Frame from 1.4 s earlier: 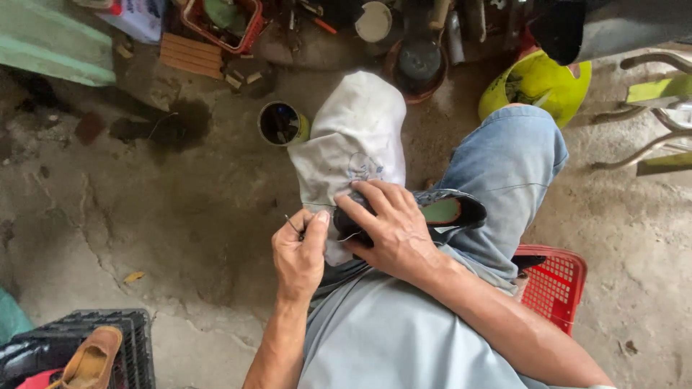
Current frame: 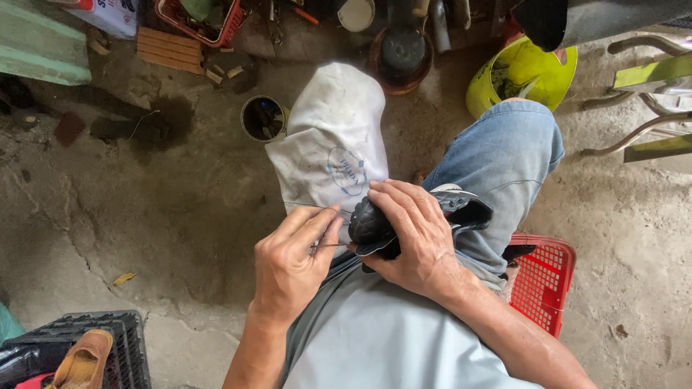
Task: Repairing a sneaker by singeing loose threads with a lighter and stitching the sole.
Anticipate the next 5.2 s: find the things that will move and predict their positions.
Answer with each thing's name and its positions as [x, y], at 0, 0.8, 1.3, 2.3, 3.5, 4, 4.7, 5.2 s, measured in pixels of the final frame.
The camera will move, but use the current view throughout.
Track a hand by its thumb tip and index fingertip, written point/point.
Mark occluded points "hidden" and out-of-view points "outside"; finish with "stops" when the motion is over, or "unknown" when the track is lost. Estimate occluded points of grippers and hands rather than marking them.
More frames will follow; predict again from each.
black quilted sneaker: [427, 219] [410, 201] [395, 200] [396, 202] [379, 202] [395, 187] [387, 191] [395, 193]
thin metal stitching needle with thread: [328, 245] [165, 290] [208, 261] hidden hidden hidden hidden hidden
left hand: [339, 221]/[338, 208] [171, 288]/[177, 302] [216, 265]/[210, 266] [340, 199]/[300, 174] [329, 202]/[322, 178] [334, 200]/[325, 180] [329, 193]/[321, 175] [337, 192]/[327, 174]
right hand: [353, 242]/[371, 193] [337, 228]/[348, 167] [476, 200]/[475, 163] [546, 188]/[548, 211] unknown

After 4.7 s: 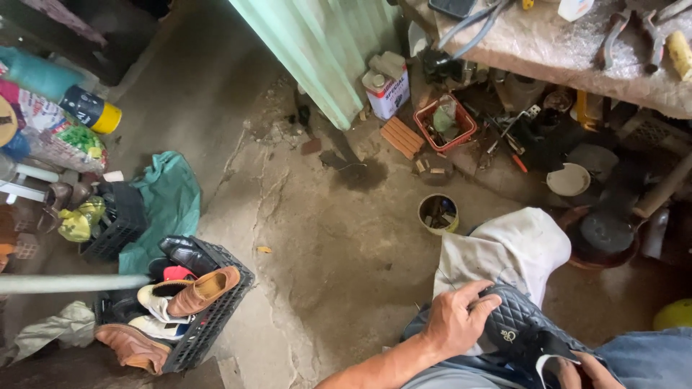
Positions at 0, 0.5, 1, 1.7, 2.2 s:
black quilted sneaker: [535, 336] [542, 343] [537, 339] [543, 341] [547, 346]
left hand: [497, 298]/[491, 281] [503, 302]/[495, 284] [502, 305]/[496, 286] [498, 320]/[494, 296] [423, 278]/[430, 268]
right hand: [557, 357]/[558, 353] [552, 357]/[551, 358] [568, 357]/[578, 330] [506, 338]/[531, 300] [533, 346]/[547, 306]

